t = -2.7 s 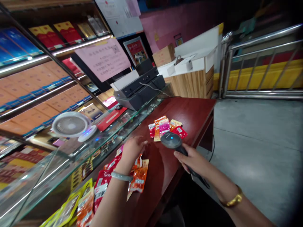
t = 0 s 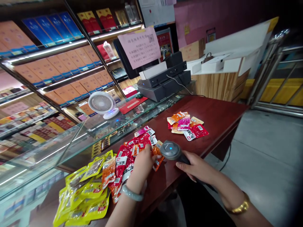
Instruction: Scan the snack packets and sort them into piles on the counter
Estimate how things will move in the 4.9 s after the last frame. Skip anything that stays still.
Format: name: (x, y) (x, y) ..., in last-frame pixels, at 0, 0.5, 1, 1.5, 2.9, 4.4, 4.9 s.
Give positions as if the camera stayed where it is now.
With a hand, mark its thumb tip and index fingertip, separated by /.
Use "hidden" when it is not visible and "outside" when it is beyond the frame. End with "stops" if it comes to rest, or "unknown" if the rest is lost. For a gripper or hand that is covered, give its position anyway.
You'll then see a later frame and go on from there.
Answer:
gray handheld barcode scanner: (173, 153) (176, 148) (186, 139) (187, 138) (166, 147) (169, 146) (171, 145)
orange snack packet: (158, 156) (161, 135) (176, 119) (180, 117) (173, 124) stops
red and white snack packet: hidden hidden (150, 140) (150, 140) (157, 134) (185, 118) (185, 118)
magenta snack packet: (142, 131) (142, 131) (142, 131) (142, 131) (142, 131) (151, 128) (159, 128)
left hand: (156, 155)/(151, 151) (161, 138)/(155, 136) (182, 134)/(177, 122) (189, 130)/(180, 117) (153, 133)/(154, 136) (150, 126)/(152, 126) (163, 126)/(163, 127)
right hand: (175, 163)/(172, 155) (177, 157)/(174, 152) (186, 148)/(184, 145) (187, 146)/(185, 144) (165, 155)/(168, 154) (169, 156)/(170, 155) (171, 154)/(173, 154)

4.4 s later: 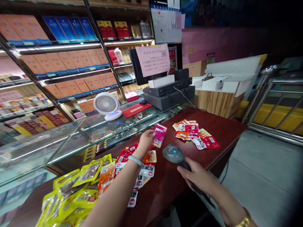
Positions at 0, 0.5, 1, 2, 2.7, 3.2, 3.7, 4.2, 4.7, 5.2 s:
gray handheld barcode scanner: (176, 156) (178, 155) (182, 155) (184, 156) (180, 159) (173, 162) (174, 160) (173, 162) stops
magenta snack packet: (159, 135) (170, 136) (184, 135) (184, 135) (184, 135) (184, 135) (184, 135) hidden hidden hidden
red and white snack packet: (147, 143) (147, 143) (154, 142) hidden (178, 135) stops
orange snack packet: (150, 156) (150, 156) (150, 156) (150, 156) (151, 157) (153, 150) (156, 150) (165, 146) stops
red and white snack packet: hidden hidden hidden hidden (149, 168) (149, 168) (149, 168) (149, 168) (154, 167) (160, 187)
left hand: (156, 133)/(157, 133) (168, 135)/(168, 135) (159, 141)/(157, 137) unknown
right hand: (177, 167)/(176, 166) (179, 164)/(180, 165) (182, 164)/(182, 163) (185, 165)/(184, 164) (182, 170)/(181, 168) (174, 173)/(175, 172) (175, 171)/(176, 170) (174, 174)/(175, 171) (171, 176)/(173, 173) (173, 175)/(173, 170)

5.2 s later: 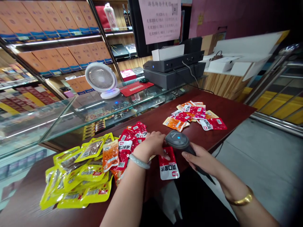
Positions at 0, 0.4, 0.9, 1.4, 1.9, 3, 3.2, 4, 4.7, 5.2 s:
gray handheld barcode scanner: (179, 142) (184, 139) (184, 139) (182, 141) (179, 144) (174, 146) (174, 147) (179, 139) (185, 138) (197, 133)
red and white snack packet: (168, 163) (169, 162) (166, 140) (161, 130) (164, 128) (176, 123) (176, 123) (176, 123) (176, 123) hidden
red and white snack packet: hidden hidden hidden hidden hidden (145, 132) (148, 131) (166, 136) (167, 131) (184, 116)
left hand: (169, 159)/(167, 143) (171, 156)/(170, 143) (165, 135)/(159, 129) (158, 127)/(156, 126) (158, 126)/(158, 124) (144, 129)/(138, 126) (143, 128)/(141, 124) (157, 128)/(162, 127) (177, 146)/(170, 131) (193, 135)/(188, 120)
right hand: (181, 152)/(179, 148) (186, 149)/(185, 146) (185, 149)/(184, 147) (183, 151)/(181, 148) (180, 155)/(177, 150) (176, 157)/(174, 151) (176, 157)/(174, 151) (179, 149)/(178, 149) (186, 148)/(183, 145) (198, 142)/(193, 138)

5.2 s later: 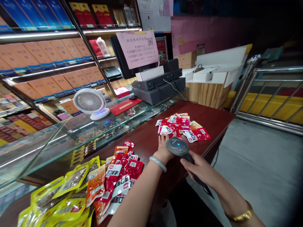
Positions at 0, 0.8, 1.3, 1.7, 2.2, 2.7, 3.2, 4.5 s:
gray handheld barcode scanner: (179, 149) (159, 164) (152, 164) (148, 166) (152, 164) (153, 165) (157, 163) (154, 165)
red and white snack packet: (169, 131) (167, 143) (167, 143) (167, 143) (167, 143) (167, 143) (167, 143) hidden
red and white snack packet: hidden (139, 168) (144, 152) (143, 153) (159, 146) stops
red and white snack packet: hidden hidden hidden hidden hidden (131, 156) (143, 146) (157, 136)
orange snack packet: hidden hidden hidden hidden hidden hidden (114, 159) (127, 155)
left hand: (179, 149)/(175, 133) (137, 174)/(136, 161) (138, 147)/(139, 151) (137, 152)/(138, 156) (140, 151)/(141, 141) (134, 152)/(132, 151) (138, 136)/(137, 140) (126, 153)/(123, 152)
right hand: (179, 159)/(177, 154) (159, 178)/(160, 171) (152, 177)/(155, 172) (148, 179)/(151, 174) (152, 177)/(154, 171) (153, 179)/(155, 171) (159, 177)/(159, 172) (155, 180)/(155, 173)

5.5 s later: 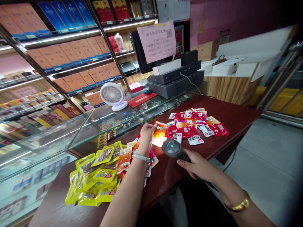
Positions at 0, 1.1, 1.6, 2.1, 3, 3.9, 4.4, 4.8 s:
gray handheld barcode scanner: (174, 150) (172, 149) (178, 138) (185, 137) (177, 143) (185, 140) (172, 151) (174, 148)
orange snack packet: (160, 134) (177, 126) (177, 126) hidden hidden hidden hidden hidden
red and white snack packet: hidden (146, 136) (157, 132) (172, 127) (177, 127) hidden hidden hidden
orange snack packet: hidden (143, 145) (143, 145) (143, 145) (152, 136) (180, 130) stops
red and white snack packet: hidden hidden hidden hidden hidden hidden (143, 146) (148, 134)
left hand: (158, 123)/(154, 127) (143, 134)/(141, 135) (156, 127)/(156, 128) (170, 127)/(170, 126) (149, 132)/(148, 133) (170, 127)/(170, 122) (144, 145)/(141, 142) (146, 129)/(144, 131)
right hand: (176, 160)/(175, 156) (173, 159)/(173, 155) (178, 148)/(180, 149) (185, 147)/(188, 150) (177, 153)/(178, 155) (186, 149)/(187, 151) (174, 162)/(173, 158) (175, 158)/(175, 155)

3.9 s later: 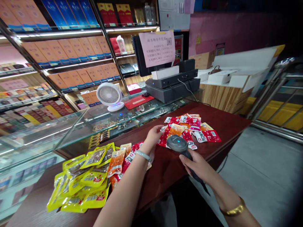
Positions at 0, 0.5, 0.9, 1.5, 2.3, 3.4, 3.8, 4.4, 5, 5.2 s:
gray handheld barcode scanner: (178, 145) (165, 155) (168, 152) (176, 145) (170, 150) (173, 150) (179, 146) (165, 158) (158, 163) (157, 163)
red and white snack packet: hidden (137, 149) (143, 137) (159, 139) (177, 131) stops
magenta snack packet: (145, 161) (145, 161) (145, 161) (145, 161) (145, 161) (155, 138) (174, 124) (179, 127) stops
left hand: (166, 131)/(165, 126) (138, 148)/(135, 145) (141, 132)/(139, 133) (157, 132)/(156, 133) (140, 151)/(138, 148) (149, 129)/(146, 131) (167, 120)/(163, 123) (133, 149)/(132, 146) (134, 162)/(126, 155) (128, 153)/(124, 148)
right hand: (179, 154)/(180, 156) (166, 167)/(166, 162) (168, 163)/(168, 159) (176, 154)/(178, 156) (171, 161)/(171, 160) (174, 160)/(173, 156) (180, 155)/(180, 155) (166, 170)/(165, 164) (158, 176)/(158, 167) (158, 176)/(158, 169)

